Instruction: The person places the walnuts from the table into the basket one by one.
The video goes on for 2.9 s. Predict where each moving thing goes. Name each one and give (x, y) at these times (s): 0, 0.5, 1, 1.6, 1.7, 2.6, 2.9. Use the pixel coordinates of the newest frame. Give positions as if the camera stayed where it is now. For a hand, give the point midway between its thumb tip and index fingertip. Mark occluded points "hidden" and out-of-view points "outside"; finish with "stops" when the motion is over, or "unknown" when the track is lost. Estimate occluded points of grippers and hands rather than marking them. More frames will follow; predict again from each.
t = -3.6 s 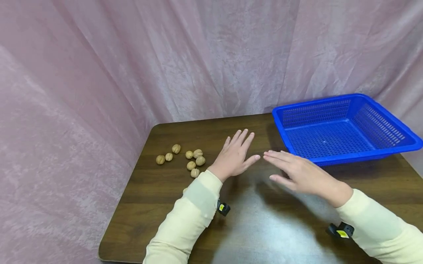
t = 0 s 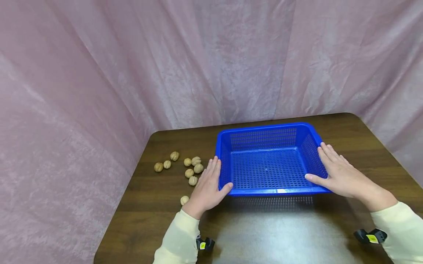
pale walnut: (184, 200) (184, 200) (184, 200) (184, 200) (185, 199) (205, 170) (228, 149)
left hand: (223, 171) (204, 170) (180, 188) (184, 198) (184, 198) (205, 171) (227, 152)

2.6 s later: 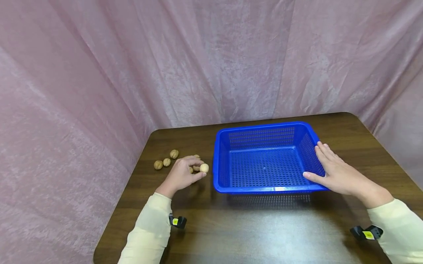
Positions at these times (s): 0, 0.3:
pale walnut: (204, 168) (227, 148)
left hand: (204, 169) (226, 150)

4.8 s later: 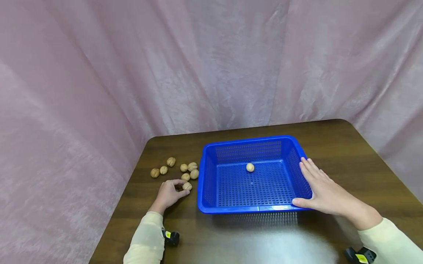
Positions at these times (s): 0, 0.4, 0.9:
walnut: (187, 187) (186, 186) (193, 162)
left hand: (187, 188) (186, 186) (193, 162)

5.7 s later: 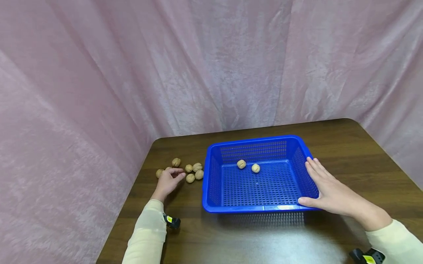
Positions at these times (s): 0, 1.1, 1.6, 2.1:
walnut: (190, 178) (189, 175) (195, 165) (224, 154)
left hand: (183, 172) (190, 174) (196, 164) (224, 154)

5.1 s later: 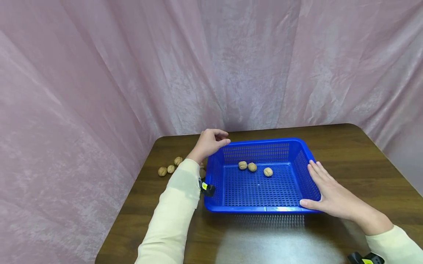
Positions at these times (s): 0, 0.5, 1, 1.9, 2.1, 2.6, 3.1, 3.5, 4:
walnut: (202, 174) (202, 174) (202, 174) (202, 174) (202, 173) (196, 173) (191, 166) (198, 161) (223, 150)
left hand: (227, 138) (198, 145) (192, 166) (201, 174) (201, 174) (196, 173) (191, 167) (199, 162) (223, 151)

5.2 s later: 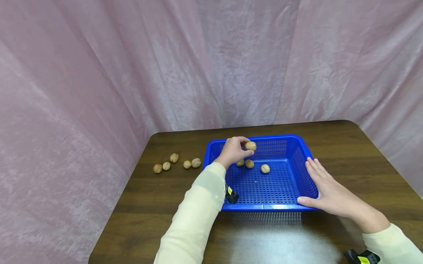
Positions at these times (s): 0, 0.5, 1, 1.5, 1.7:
walnut: (251, 146) (250, 159) (252, 163) (264, 177) (264, 177)
left hand: (250, 147) (249, 160) (249, 165) (251, 161) (254, 153)

